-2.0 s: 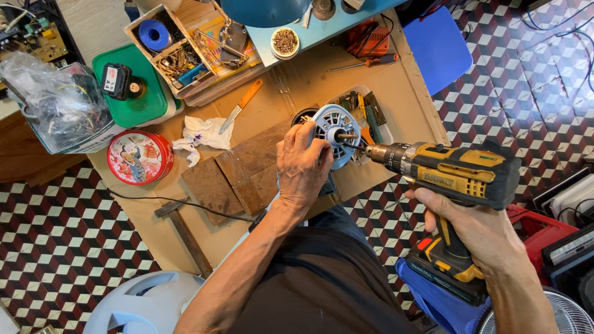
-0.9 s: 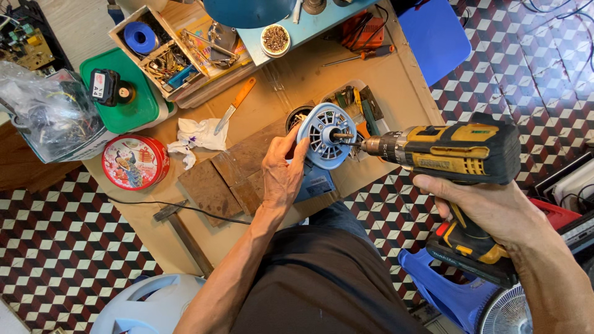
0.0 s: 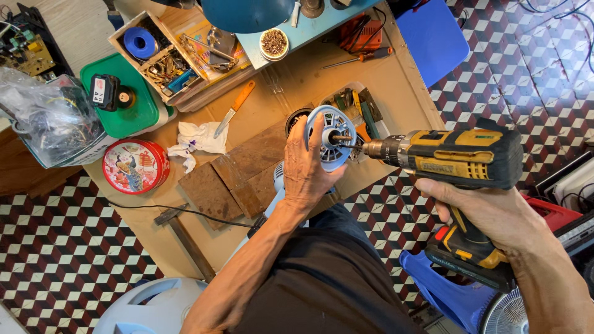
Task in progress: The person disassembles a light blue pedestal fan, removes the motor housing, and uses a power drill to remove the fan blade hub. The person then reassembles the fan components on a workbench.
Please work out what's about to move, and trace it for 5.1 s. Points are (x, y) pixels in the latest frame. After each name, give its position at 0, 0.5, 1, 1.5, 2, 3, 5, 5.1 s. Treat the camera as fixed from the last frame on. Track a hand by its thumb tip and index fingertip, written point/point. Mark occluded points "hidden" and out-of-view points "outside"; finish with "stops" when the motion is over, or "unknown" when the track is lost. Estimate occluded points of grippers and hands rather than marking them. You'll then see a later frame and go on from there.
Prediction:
yellow and black cordless drill: (457, 169) (459, 169) (486, 192) (440, 151) (434, 137) (445, 136) hidden (449, 154)
round light blue vented motor cover: (330, 137) (330, 137) (330, 136) (329, 137) (328, 136) (331, 135) (132, 166) (134, 167)
left hand: (344, 165)/(318, 117) (345, 165)/(318, 118) (345, 169)/(307, 119) (343, 171)/(301, 115) (341, 166)/(301, 117) (346, 162)/(306, 115) (165, 169)/(96, 178) (166, 170)/(99, 179)
right hand: (422, 181)/(418, 167) (423, 183)/(419, 171) (442, 204)/(435, 188) (403, 166)/(402, 154) (400, 158)/(397, 148) (408, 158)/(410, 148) unknown

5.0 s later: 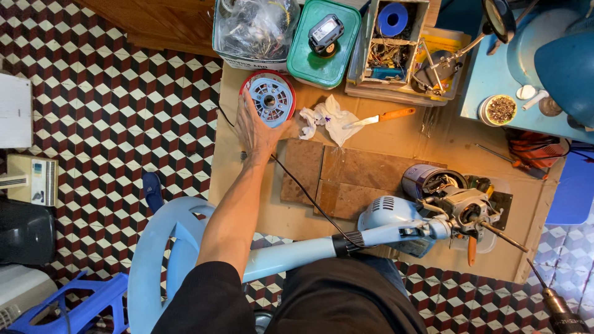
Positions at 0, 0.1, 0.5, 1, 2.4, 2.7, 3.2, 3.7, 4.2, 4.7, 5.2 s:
yellow and black cordless drill: hidden (561, 318) outside (559, 288) (534, 252) stops
left hand: (291, 123)/(242, 89) (291, 125)/(242, 91) (339, 169)/(326, 147) (421, 245)/(406, 223) (416, 225)/(391, 223) (415, 222)/(389, 228) (421, 218)/(388, 228) (428, 211)/(393, 228) (433, 213)/(399, 230) stops

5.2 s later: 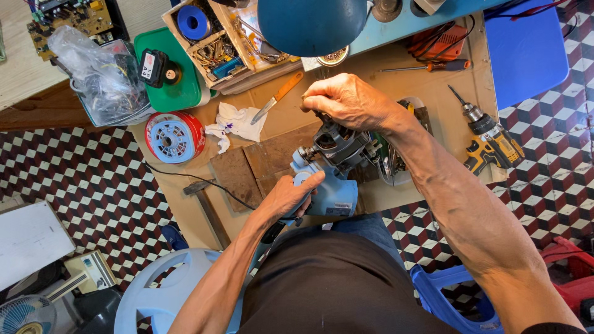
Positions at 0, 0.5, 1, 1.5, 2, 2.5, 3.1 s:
light blue pedestal fan: (277, 226) (275, 226) (268, 226) (261, 219) (265, 213) (271, 206) (265, 204)
left hand: (320, 175)/(309, 199) (318, 172)/(306, 198) (310, 172)/(302, 199) (306, 163)/(301, 193) (312, 159)/(306, 181) (313, 163)/(297, 165) (318, 166)/(301, 163)
right hand: (307, 103)/(305, 104) (321, 89)/(334, 87) (395, 112)/(380, 116) (369, 177)/(375, 141) (365, 160)/(383, 136) (369, 160)/(384, 140) (374, 159)/(388, 142)

